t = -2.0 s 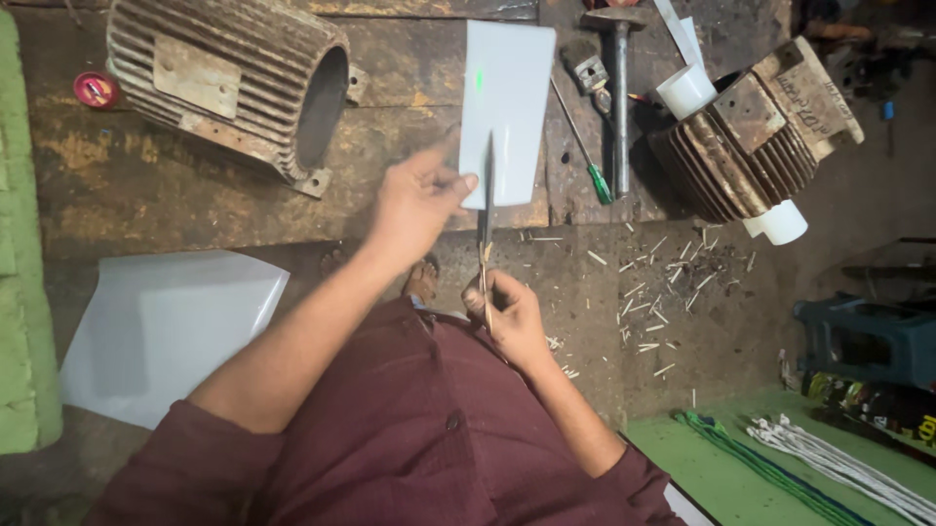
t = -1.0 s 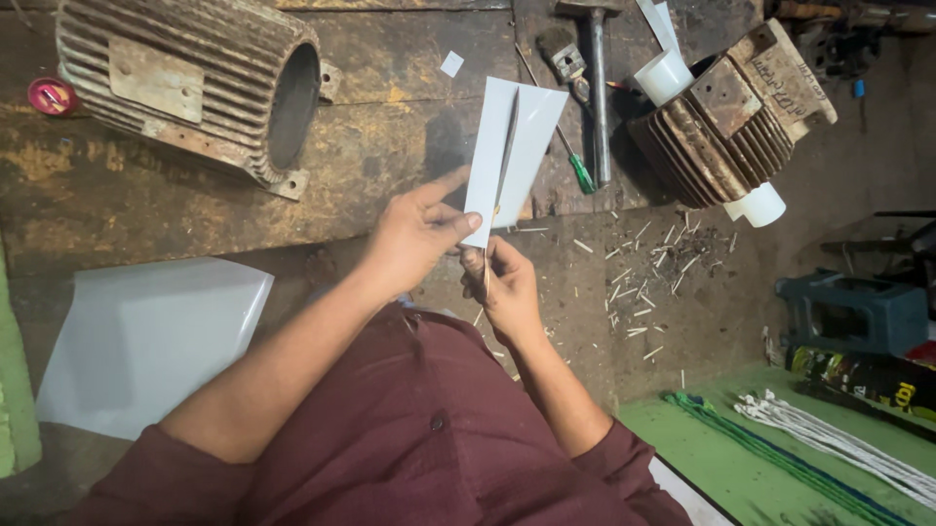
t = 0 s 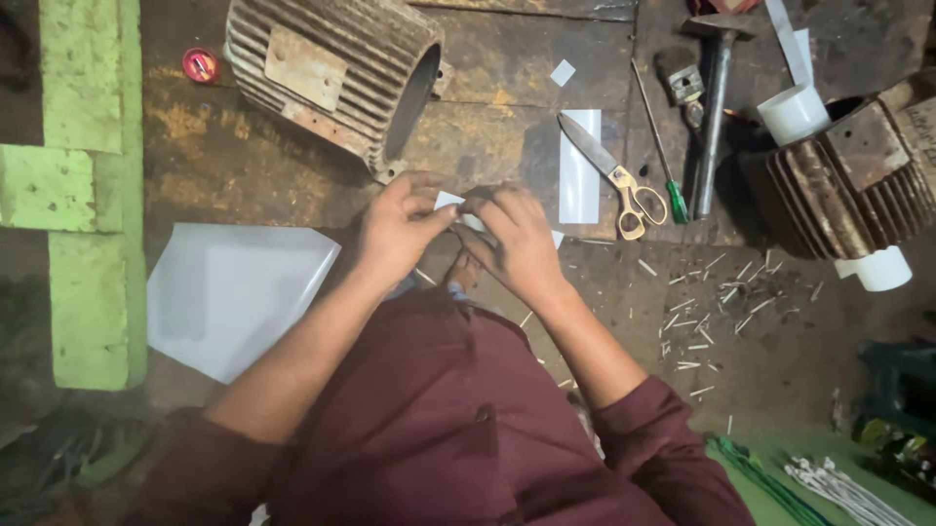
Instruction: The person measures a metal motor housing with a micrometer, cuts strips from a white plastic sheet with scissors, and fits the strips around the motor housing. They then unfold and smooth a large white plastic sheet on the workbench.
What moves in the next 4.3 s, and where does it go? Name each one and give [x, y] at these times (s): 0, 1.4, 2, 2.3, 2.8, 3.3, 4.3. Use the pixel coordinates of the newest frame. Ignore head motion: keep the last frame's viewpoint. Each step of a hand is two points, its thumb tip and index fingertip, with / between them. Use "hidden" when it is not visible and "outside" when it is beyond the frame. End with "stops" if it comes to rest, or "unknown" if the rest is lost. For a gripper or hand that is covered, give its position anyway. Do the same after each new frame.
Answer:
narrow white plastic strip: [483, 218] [412, 128] [413, 121] [404, 123] [413, 124] [416, 127] [508, 122]
left hand: [453, 209]/[441, 178] [354, 233]/[355, 219] [359, 243]/[357, 227] [359, 243]/[356, 227] [343, 242]/[341, 227] [354, 231]/[356, 220] [488, 187]/[488, 165]
right hand: [461, 236]/[470, 203] [405, 132]/[414, 116] [401, 125]/[409, 102] [406, 139]/[408, 95] [418, 143]/[428, 119] [443, 157]/[453, 143] [629, 227]/[636, 202]

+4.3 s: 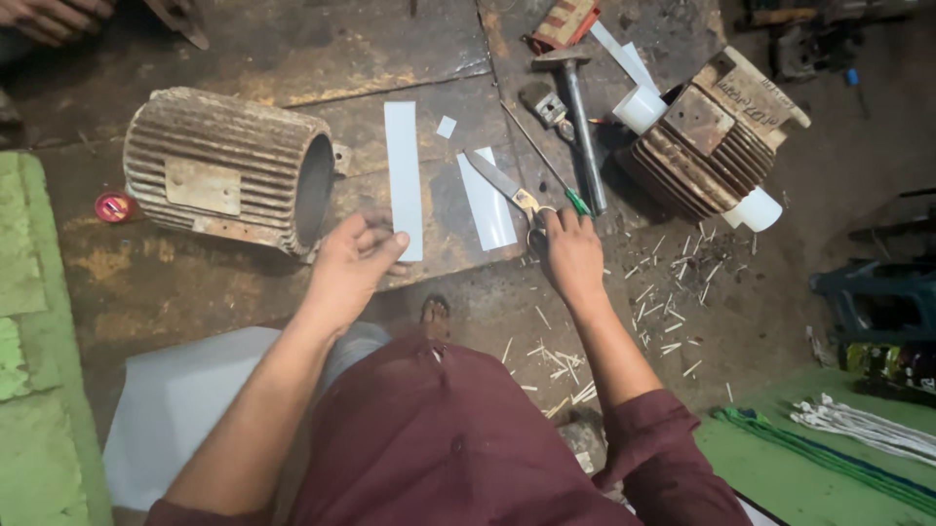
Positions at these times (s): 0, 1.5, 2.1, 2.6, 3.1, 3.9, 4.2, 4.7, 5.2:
large scissors with brass handles: [521, 199] [475, 295] [483, 284] [503, 280] [513, 266] [533, 222] stops
narrow white plastic strip: [404, 181] [432, 108] [456, 127] [499, 178] [484, 175] [393, 269] [353, 219] [340, 211] [329, 203]
left hand: [403, 241]/[399, 221] [435, 210]/[397, 146] [453, 240]/[428, 174] [478, 275]/[462, 214] [468, 264]/[449, 209] [378, 273]/[365, 251] [322, 284]/[303, 265] [275, 349]/[256, 334] [263, 363]/[244, 347]
right hand: [550, 238]/[548, 216] [457, 360]/[470, 353] [457, 350]/[474, 349] [478, 325]/[486, 327] [499, 327]/[489, 318] [412, 295]/[396, 262] [363, 238]/[357, 206] [323, 212]/[324, 191] [332, 216]/[334, 184]

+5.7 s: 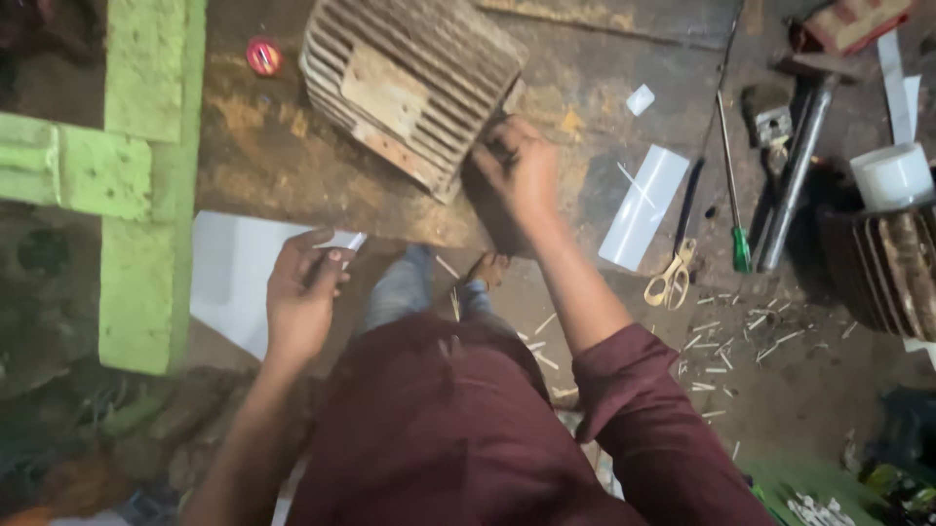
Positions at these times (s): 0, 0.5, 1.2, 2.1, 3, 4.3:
narrow white plastic strip: hidden hidden [541, 203] [613, 166] [624, 313] [587, 280]
left hand: [336, 255]/[328, 235] [324, 126]/[320, 108] [403, 90]/[407, 82] [404, 224]/[425, 202] [605, 310]/[612, 286] [585, 277]/[586, 263]
right hand: [482, 153]/[490, 131] [549, 183]/[551, 177] [629, 178]/[609, 159] [580, 248]/[596, 240] [636, 334]/[649, 319] [591, 295]/[596, 284]

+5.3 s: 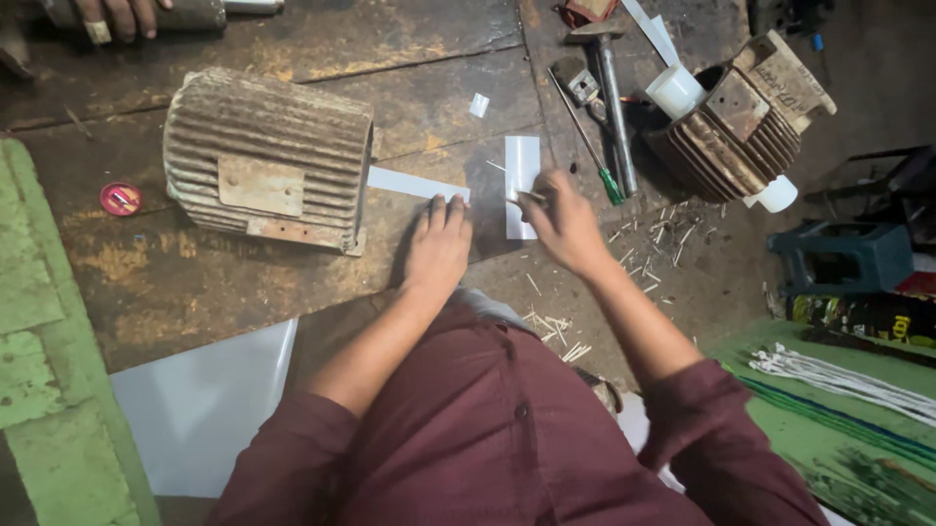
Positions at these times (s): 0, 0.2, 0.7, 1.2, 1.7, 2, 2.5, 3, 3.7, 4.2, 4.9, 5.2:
large scissors with brass handles: [535, 202] [516, 210] [517, 202] [517, 183] [528, 181] stops
narrow white plastic strip: [415, 186] [415, 186] [414, 185] [411, 184] [494, 208] [432, 225] [362, 183] [361, 178] [362, 182] [351, 190] [341, 198] [398, 200]
left hand: [461, 235]/[466, 202] [460, 233]/[465, 201] [460, 234]/[466, 199] [468, 224]/[472, 206] [465, 195]/[471, 173] [413, 238]/[402, 217] [351, 305]/[344, 291] [346, 307]/[338, 295] [308, 315]/[302, 304] [232, 246]/[163, 227] [247, 232]/[237, 217] [277, 240]/[262, 200]
right hand: [522, 202]/[532, 182] [482, 200]/[488, 171] [477, 192]/[485, 168] [494, 173]/[499, 155] [481, 220]/[494, 181] [436, 238]/[436, 204] [354, 191]/[353, 169] [347, 190]/[348, 164] [373, 199]/[375, 182] [359, 197]/[355, 176] [468, 192]/[450, 188] [469, 203]/[459, 198]

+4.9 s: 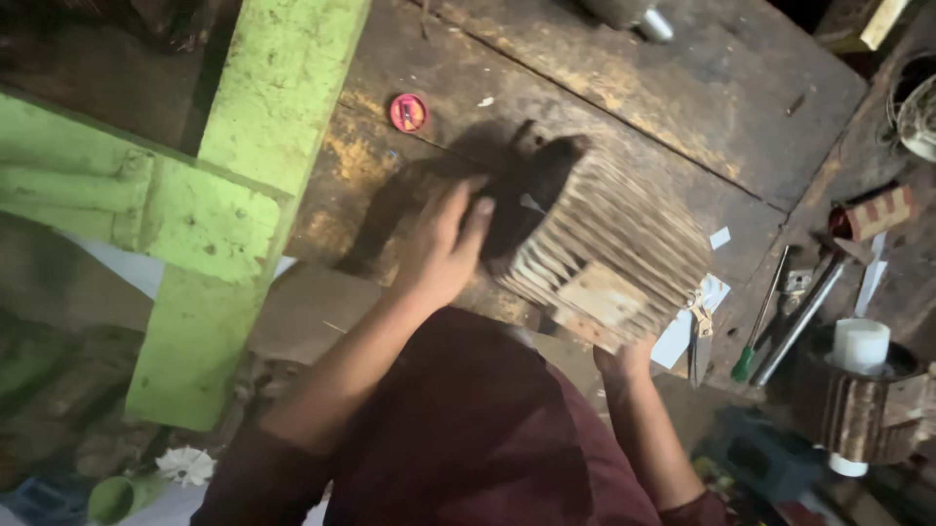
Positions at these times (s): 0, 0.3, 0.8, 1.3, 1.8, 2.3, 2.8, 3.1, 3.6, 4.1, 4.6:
large scissors with brass handles: [701, 319] [701, 319] [701, 319] [701, 319] [696, 312] [660, 323] [633, 346] [622, 346] [618, 341] [615, 340] [680, 328]
narrow white plastic strip: [532, 205] [576, 244] [586, 248] [611, 265] [641, 286] stops
left hand: [480, 215]/[478, 191] [494, 235]/[513, 196] [496, 243]/[535, 213] [471, 214]/[485, 181] [579, 355]/[585, 336] [585, 375]/[592, 357] [594, 327]/[646, 319] [582, 310]/[623, 301] [572, 300]/[614, 288] [571, 299]/[615, 285] [476, 304]/[461, 282]
right hand: [643, 288]/[624, 266] [641, 301]/[626, 281] [631, 288]/[624, 270] [619, 281]/[623, 261] [682, 317]/[703, 308] [672, 353]/[667, 331] [609, 383]/[596, 369] [613, 357]/[590, 363] [604, 347]/[588, 361] [596, 347]/[580, 357] [660, 349]/[673, 351]

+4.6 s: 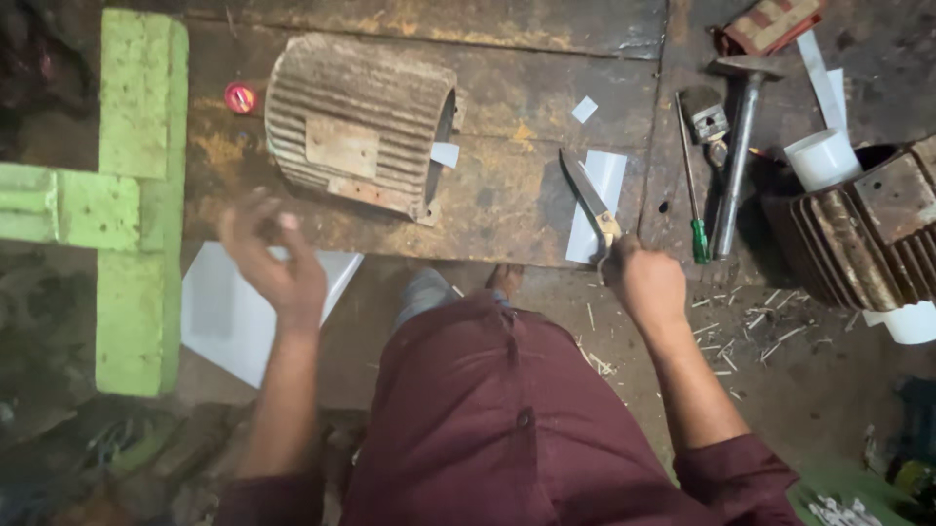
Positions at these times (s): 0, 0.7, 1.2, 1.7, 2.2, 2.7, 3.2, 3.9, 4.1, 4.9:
large scissors with brass handles: [604, 224] [606, 216] [608, 215] [608, 242] [714, 172] [721, 250] [633, 281] [627, 244] [648, 225] [639, 232]
narrow white plastic strip: [443, 153] [315, 115] [238, 92] outside [546, 207] [553, 184] [591, 165] [597, 249] [588, 280] [589, 249]
left hand: [290, 212]/[274, 197] [324, 121]/[337, 99] [186, 98]/[184, 89] outside [483, 189]/[479, 181] [591, 205]/[591, 193] [653, 190]/[634, 163] [626, 226]/[635, 209] [591, 269]/[614, 260] [578, 260]/[584, 246]
right hand: [606, 259]/[624, 257] [468, 168]/[455, 144] [608, 234]/[628, 213] [600, 272]/[613, 268] [652, 230]/[644, 220] [669, 289]/[647, 267] [602, 359]/[593, 327] [622, 273]/[634, 273] [658, 247]/[656, 232] [602, 275]/[608, 261]

